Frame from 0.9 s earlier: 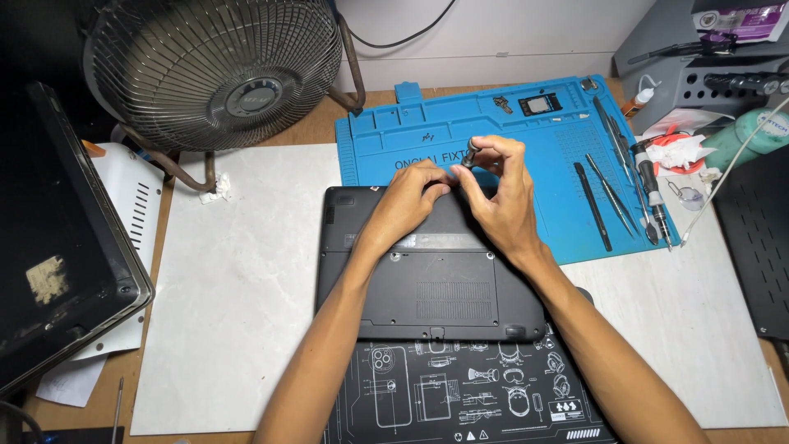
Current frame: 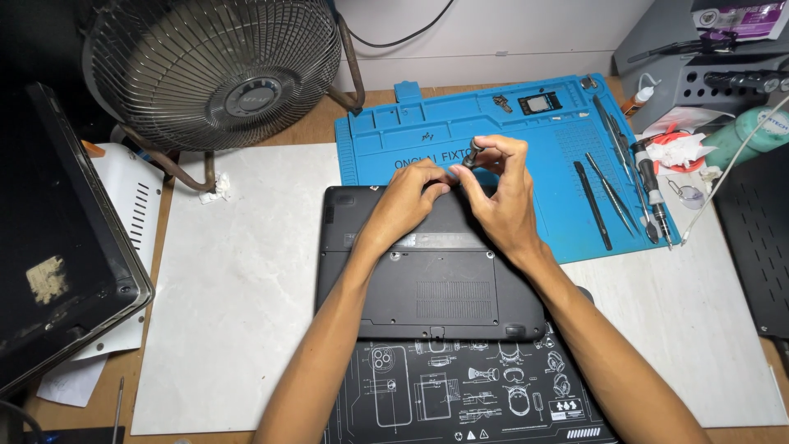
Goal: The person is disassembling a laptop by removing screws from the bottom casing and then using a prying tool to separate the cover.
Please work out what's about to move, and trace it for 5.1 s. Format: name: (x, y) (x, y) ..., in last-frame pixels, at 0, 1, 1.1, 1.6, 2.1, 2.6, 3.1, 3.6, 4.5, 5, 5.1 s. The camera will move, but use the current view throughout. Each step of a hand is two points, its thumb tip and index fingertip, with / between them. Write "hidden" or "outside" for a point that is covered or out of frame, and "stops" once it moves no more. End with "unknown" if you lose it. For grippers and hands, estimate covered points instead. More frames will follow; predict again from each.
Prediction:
black precision screwdriver: (471, 157) (468, 155) (466, 156) (485, 150) (576, 154) (557, 155) (544, 166) (547, 163) (548, 159) stops
left hand: (447, 187)/(454, 187) (448, 186)/(457, 187) (448, 186)/(456, 185) (456, 194)/(462, 185) (521, 204)/(517, 185) (527, 201)/(520, 185) (520, 195)/(517, 187) stops
right hand: (457, 168)/(482, 137) (456, 168)/(477, 135) (456, 169)/(475, 138) (474, 160)/(503, 122) (570, 160)/(623, 135) (549, 166)/(586, 135) (526, 170)/(568, 146) (531, 168)/(571, 145) (533, 165)/(572, 138) (534, 165)/(574, 133) (541, 165)/(575, 135)

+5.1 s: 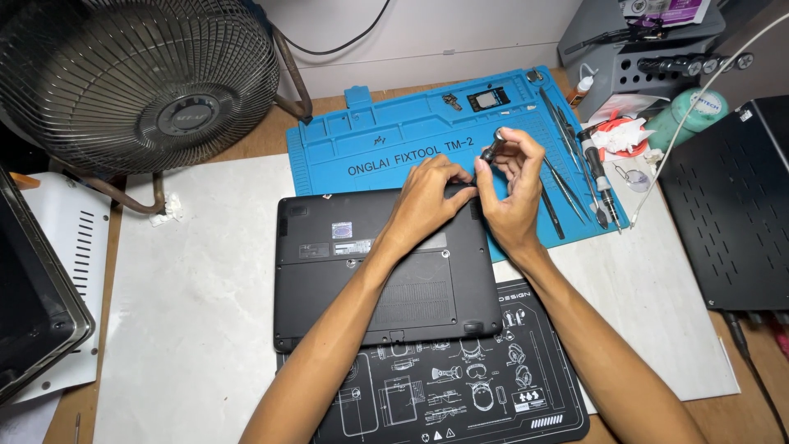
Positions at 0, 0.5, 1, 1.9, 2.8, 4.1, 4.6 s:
left hand: (471, 192)/(471, 182) (472, 190)/(472, 182) (468, 182)/(469, 183) (460, 179)/(468, 181) (463, 181)/(468, 185) stops
right hand: (483, 161)/(510, 130) (485, 161)/(512, 130) (492, 158)/(527, 129) (480, 161)/(517, 138) (479, 161)/(521, 144) (477, 164)/(507, 131) (494, 163)/(525, 131)

